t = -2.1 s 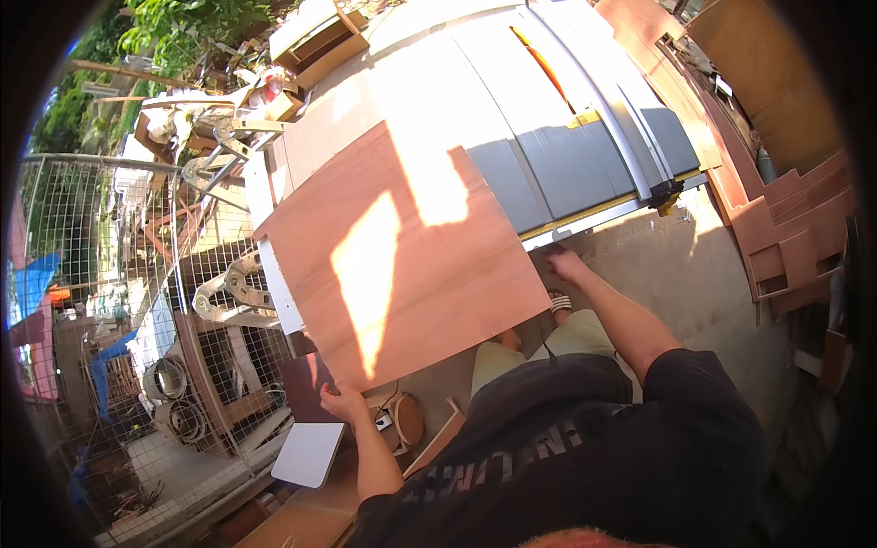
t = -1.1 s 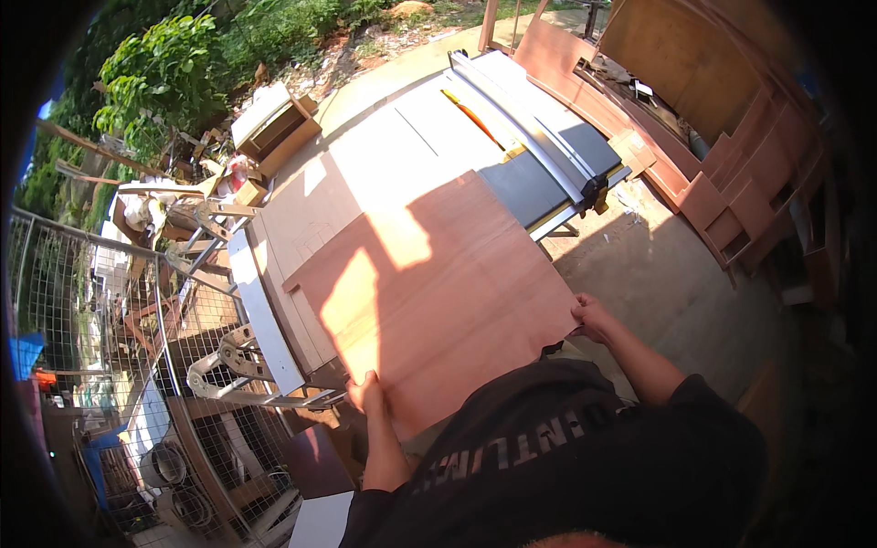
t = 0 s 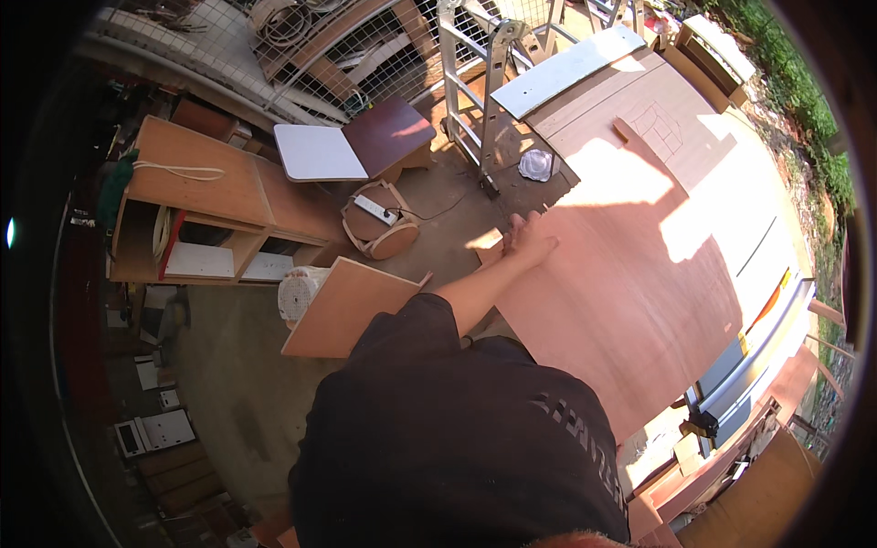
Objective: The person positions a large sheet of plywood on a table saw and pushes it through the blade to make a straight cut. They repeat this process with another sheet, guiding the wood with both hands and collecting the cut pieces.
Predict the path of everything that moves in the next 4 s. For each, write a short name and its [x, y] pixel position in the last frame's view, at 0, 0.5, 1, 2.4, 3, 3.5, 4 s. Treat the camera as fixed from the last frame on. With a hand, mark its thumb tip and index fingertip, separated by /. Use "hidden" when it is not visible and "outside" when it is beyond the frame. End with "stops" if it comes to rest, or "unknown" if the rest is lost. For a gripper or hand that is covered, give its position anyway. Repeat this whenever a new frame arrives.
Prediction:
large reddish plywood sheet: [630, 288] [631, 234] [634, 232] [648, 238] [639, 238] [637, 253] [618, 273]
left hand: [556, 241]/[535, 217] [572, 185]/[559, 166] [545, 212]/[532, 196] [540, 242]/[579, 223] [547, 239]/[583, 225] [543, 261]/[584, 248] [511, 296]/[547, 268]
right hand: [608, 439]/[612, 434] [657, 378]/[647, 376] [664, 384]/[658, 382] [606, 390]/[600, 385] [458, 434]/[453, 435] [549, 398]/[554, 393] [595, 372]/[597, 352]

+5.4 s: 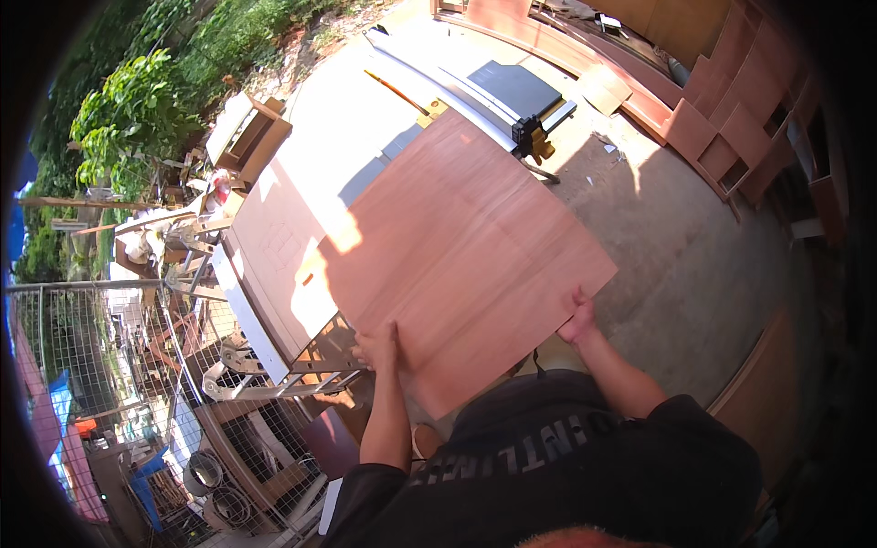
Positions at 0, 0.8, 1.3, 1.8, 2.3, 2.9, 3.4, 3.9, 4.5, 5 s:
large reddish plywood sheet: [459, 253] [456, 247] [453, 236] [452, 238] [447, 232] [439, 230] [437, 226] [433, 218] [428, 220] [423, 216]
left hand: [391, 322]/[358, 333] [427, 236]/[385, 214] [434, 216]/[393, 190] [434, 216]/[393, 191] [429, 211]/[388, 186] unknown
right hand: [576, 284]/[552, 282] [569, 284]/[547, 280] [564, 290]/[543, 286] [528, 342]/[526, 353] [523, 335]/[522, 346] [516, 327]/[516, 338] [513, 323]/[514, 333] [511, 320]/[511, 330] [508, 316]/[507, 327] [503, 310]/[502, 321]

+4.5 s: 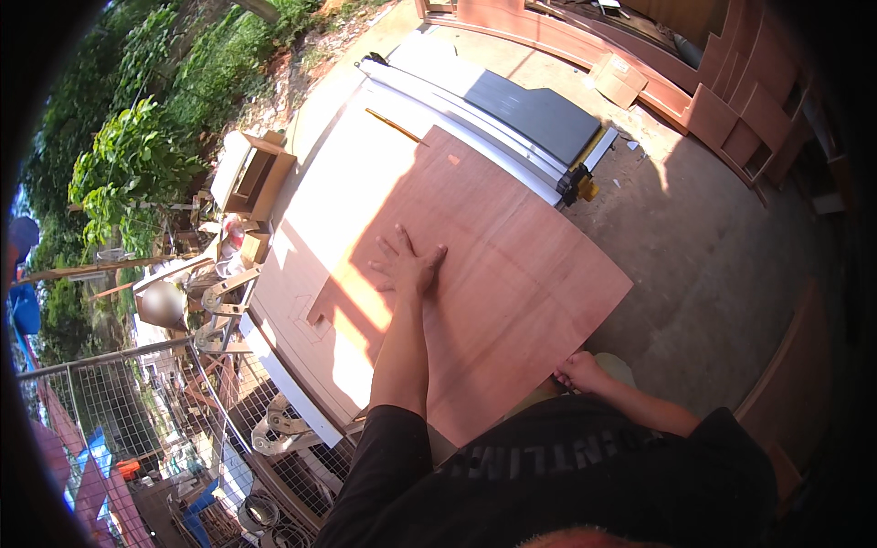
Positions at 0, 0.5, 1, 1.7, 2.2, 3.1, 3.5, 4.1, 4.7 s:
large reddish plywood sheet: [463, 271] [458, 268] [453, 263] [444, 255] [440, 253] [429, 243] [422, 241] [417, 236] [414, 235]
right hand: [556, 364]/[555, 375] [551, 360]/[551, 372] [546, 353]/[546, 367] [538, 349]/[539, 360] [529, 345]/[529, 357] [522, 336]/[523, 348] [515, 329]/[515, 342] [511, 323]/[512, 336] [505, 319]/[506, 330]

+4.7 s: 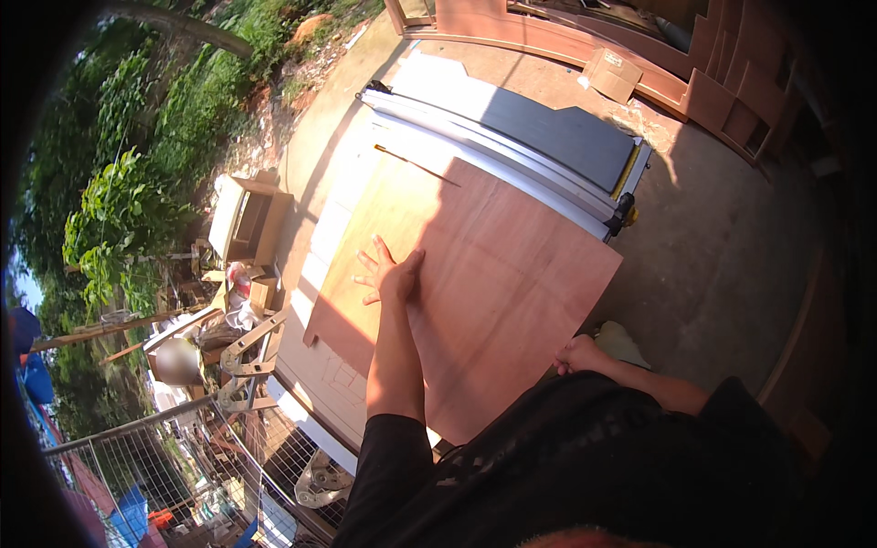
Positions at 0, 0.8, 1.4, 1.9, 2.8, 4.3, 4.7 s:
large reddish plywood sheet: [449, 281] [443, 277] [438, 270] [439, 270] [431, 273] [426, 267] [421, 265]
right hand: [553, 353]/[556, 364] [549, 349]/[551, 359] [525, 344]/[533, 350] [524, 339]/[530, 350] [532, 336]/[534, 348] [521, 331]/[526, 341] [519, 330]/[522, 339]

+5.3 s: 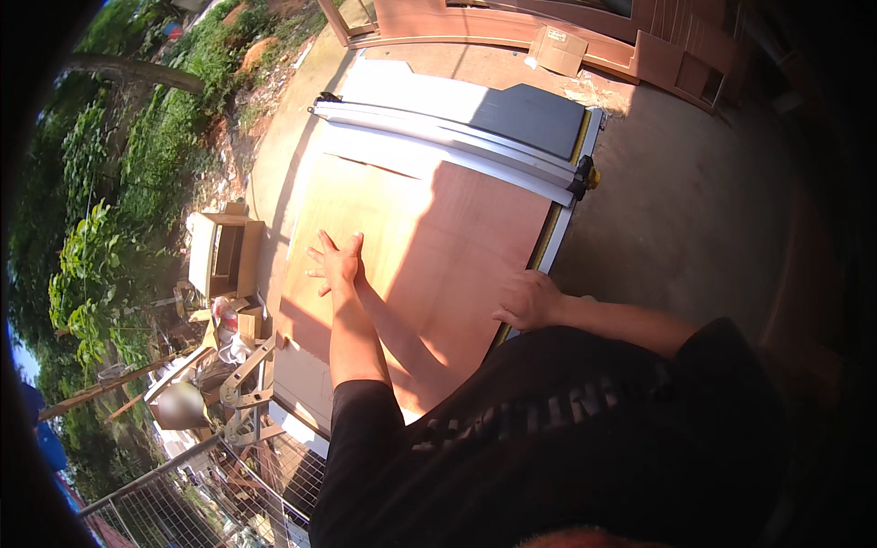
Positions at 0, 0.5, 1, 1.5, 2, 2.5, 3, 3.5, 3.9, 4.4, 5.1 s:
large reddish plywood sheet: [397, 271] [401, 268] [398, 267] [396, 265] [390, 262] [388, 260] [383, 257] [380, 256] stops
right hand: [500, 322]/[504, 306] [472, 324]/[467, 298] [472, 320]/[466, 297] [472, 319]/[467, 298] [468, 317]/[464, 297] [464, 316]/[461, 295] [457, 315]/[455, 292] [451, 313]/[448, 289] [449, 300]/[446, 288] [445, 300]/[436, 273] [447, 296]/[443, 278]

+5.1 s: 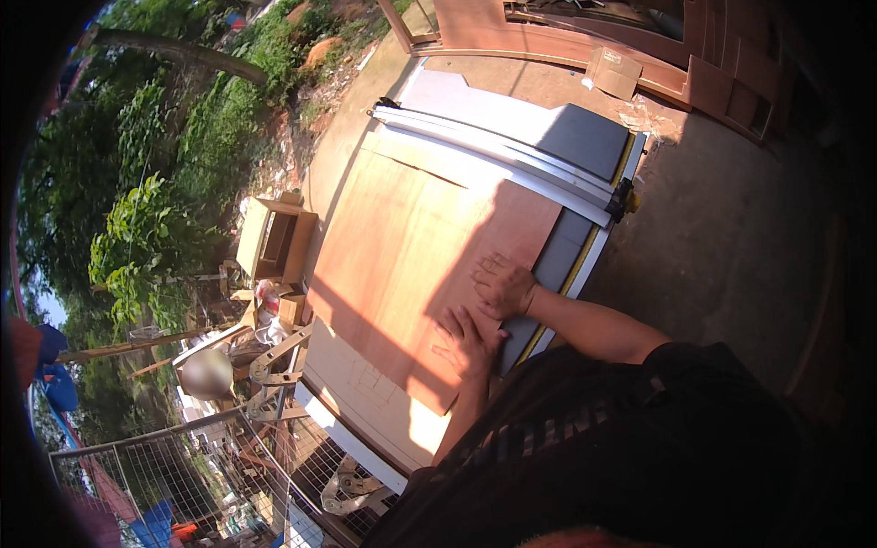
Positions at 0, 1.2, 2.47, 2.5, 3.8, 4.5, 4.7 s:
large reddish plywood sheet: [418, 263] [394, 245] [377, 236] [378, 236] [363, 244] [385, 245] [387, 247]
left hand: [509, 332]/[459, 307] [478, 316]/[432, 292] [453, 298]/[409, 277] [453, 298]/[409, 277] [454, 273]/[415, 255] [461, 268]/[422, 247] [462, 268]/[422, 246]
right hand: [482, 304]/[480, 286] [452, 289]/[453, 273] [425, 271]/[428, 258] [424, 271]/[428, 258] [364, 204]/[373, 200] [356, 121]/[366, 115] [356, 124]/[366, 119]

